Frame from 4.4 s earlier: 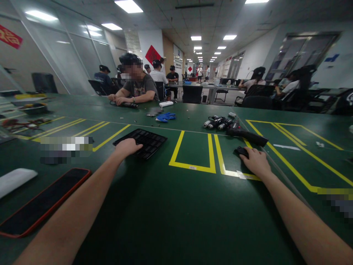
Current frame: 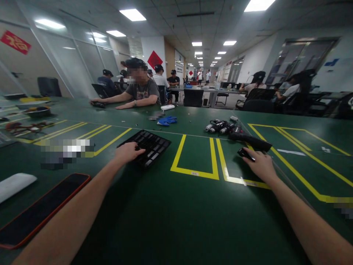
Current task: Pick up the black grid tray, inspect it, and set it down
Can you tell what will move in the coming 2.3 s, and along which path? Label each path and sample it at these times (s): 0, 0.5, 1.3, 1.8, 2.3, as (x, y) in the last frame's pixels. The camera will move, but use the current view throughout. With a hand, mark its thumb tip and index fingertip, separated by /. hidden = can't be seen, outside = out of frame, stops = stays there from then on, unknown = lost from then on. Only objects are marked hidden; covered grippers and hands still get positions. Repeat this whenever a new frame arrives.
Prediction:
left hand: (146, 150)/(138, 151) (179, 161)/(189, 157) (205, 189)/(206, 185) (169, 148)/(171, 149) (144, 151)/(135, 153)
right hand: (244, 156)/(244, 148) (208, 173)/(206, 160) (242, 158)/(247, 153) (243, 157)/(247, 153) (245, 157)/(253, 151)

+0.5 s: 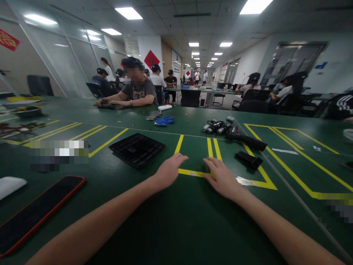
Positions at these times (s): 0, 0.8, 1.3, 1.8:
left hand: (177, 161)/(187, 157) (203, 189)/(204, 184) (167, 148)/(169, 149) (141, 152)/(132, 154)
right hand: (206, 173)/(204, 160) (239, 157)/(244, 152) (240, 157)/(243, 152) (241, 156)/(249, 150)

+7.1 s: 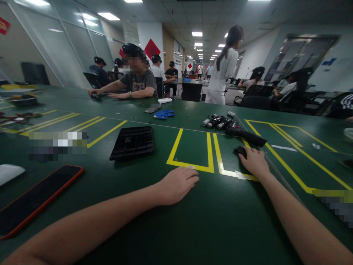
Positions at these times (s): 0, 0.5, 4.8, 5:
black grid tray: (133, 143) (133, 143) (200, 172) (186, 154)
small black plastic stand piece: (241, 152) (241, 152) hidden (213, 159)
left hand: (192, 184)/(199, 178) (177, 159)/(177, 161) (187, 175)/(186, 163) (174, 158)/(171, 149)

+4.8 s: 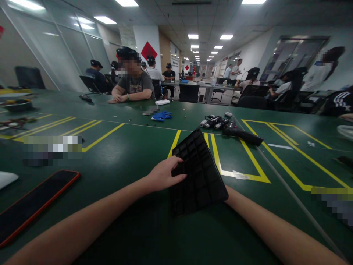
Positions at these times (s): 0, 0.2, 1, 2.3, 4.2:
black grid tray: (197, 174) (184, 156) (135, 144) (135, 144) (204, 175)
small black plastic stand piece: hidden (210, 160) (237, 154) (237, 154) hidden
left hand: (185, 177)/(183, 165) (172, 160)/(168, 151) (173, 160)/(184, 153) (175, 155)/(175, 157) (188, 173)/(185, 165)

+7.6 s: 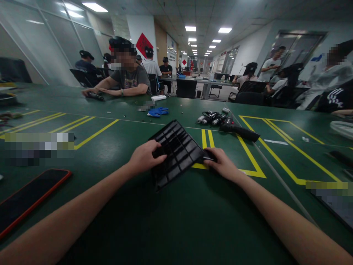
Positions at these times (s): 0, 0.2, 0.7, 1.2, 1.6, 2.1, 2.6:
black grid tray: (175, 155) (141, 141) (130, 142) stops
small black plastic stand piece: (208, 156) (231, 146) (234, 150) stops
left hand: (165, 157)/(161, 150) (138, 144)/(131, 142) (144, 141)/(152, 135) (182, 174)/(188, 164) (196, 218)/(204, 199) (178, 164)/(176, 165) (130, 135)/(125, 136)
right hand: (208, 160)/(205, 150) (227, 149)/(228, 142) (215, 149)/(218, 137) (198, 165)/(196, 154) (226, 151)/(228, 145) stops

